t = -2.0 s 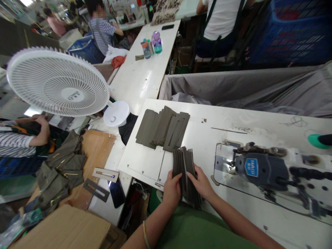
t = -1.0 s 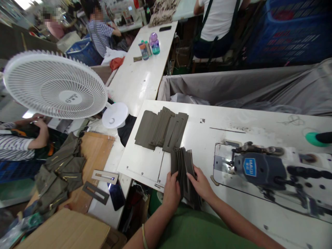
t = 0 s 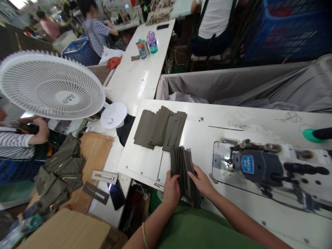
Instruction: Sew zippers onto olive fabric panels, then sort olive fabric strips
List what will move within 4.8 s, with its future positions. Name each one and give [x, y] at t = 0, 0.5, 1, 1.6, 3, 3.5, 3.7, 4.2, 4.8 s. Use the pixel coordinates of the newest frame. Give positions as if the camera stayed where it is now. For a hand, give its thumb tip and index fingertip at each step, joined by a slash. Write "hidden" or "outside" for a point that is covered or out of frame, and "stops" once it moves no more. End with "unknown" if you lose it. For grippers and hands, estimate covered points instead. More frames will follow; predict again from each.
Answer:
left hand: [175, 181]/[181, 176] [182, 182]/[181, 176] [177, 181]/[181, 172] [182, 183]/[180, 172] [179, 184]/[183, 173] [178, 182]/[181, 168] [178, 183]/[184, 172] [185, 183]/[184, 172] [184, 182]/[186, 175]
right hand: [189, 171]/[187, 162] [188, 171]/[186, 162] [188, 170]/[187, 166] [187, 169]/[187, 167] [188, 170]/[186, 169] stops

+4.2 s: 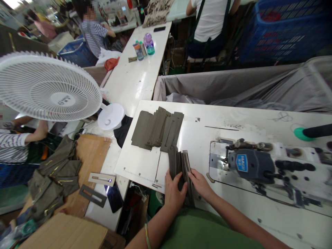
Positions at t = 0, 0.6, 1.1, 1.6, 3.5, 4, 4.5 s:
stack of olive fabric strips: [181, 174] [180, 173] [177, 168] [178, 143] hidden hidden hidden
left hand: [182, 184]/[181, 173] [181, 183]/[183, 175] [178, 183]/[181, 174] [178, 158]/[182, 151] outside outside outside
right hand: [185, 170]/[184, 170] [186, 173]/[183, 172] [185, 174]/[181, 168] [186, 151]/[185, 144] unknown

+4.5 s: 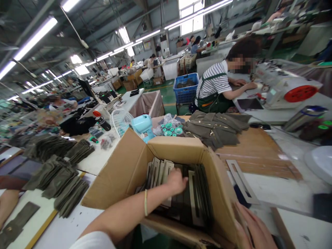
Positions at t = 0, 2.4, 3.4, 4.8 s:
stack of olive fabric strips: [181, 195] [178, 173] outside outside
left hand: [186, 181]/[180, 174] [190, 186]/[180, 159] unknown
right hand: [239, 227]/[237, 202] [182, 173]/[182, 169] unknown

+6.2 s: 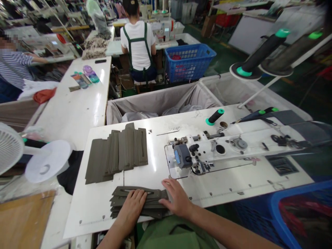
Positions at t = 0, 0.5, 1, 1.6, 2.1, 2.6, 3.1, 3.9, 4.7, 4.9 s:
left hand: [140, 206]/[148, 194] [138, 203]/[142, 188] [140, 211]/[139, 210] [137, 206]/[141, 201] [132, 207]/[133, 203] [134, 210]/[134, 208] [137, 206]/[134, 206] [132, 211]/[133, 207] [132, 212]/[130, 207] [132, 211]/[133, 206]
right hand: [162, 203]/[161, 185] [144, 200]/[138, 188] [149, 207]/[141, 190] [146, 211]/[144, 194] [138, 207]/[139, 195] [139, 204]/[140, 195] [139, 203]/[140, 195] [137, 205]/[139, 196] stops

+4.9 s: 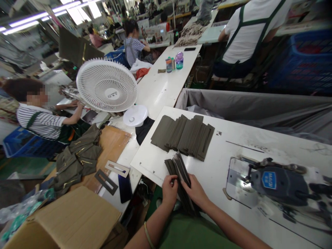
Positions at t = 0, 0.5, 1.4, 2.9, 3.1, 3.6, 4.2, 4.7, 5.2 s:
left hand: [176, 181]/[177, 178] [177, 181]/[176, 177] [167, 182]/[165, 180] [170, 180]/[174, 176] [176, 180]/[174, 175] [176, 182]/[173, 176] [175, 181]/[173, 176] [173, 182]/[173, 175] [172, 182]/[176, 177]

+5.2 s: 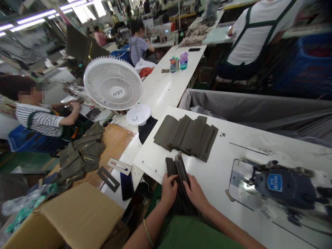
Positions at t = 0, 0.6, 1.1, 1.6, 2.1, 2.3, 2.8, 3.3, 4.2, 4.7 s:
left hand: [175, 181]/[179, 176] [180, 180]/[179, 175] [179, 181]/[179, 175] [176, 182]/[177, 173] [181, 180]/[180, 175] [181, 180]/[179, 175] [179, 180]/[179, 175] [177, 182]/[181, 177] [177, 182]/[179, 174] [182, 179]/[181, 174]

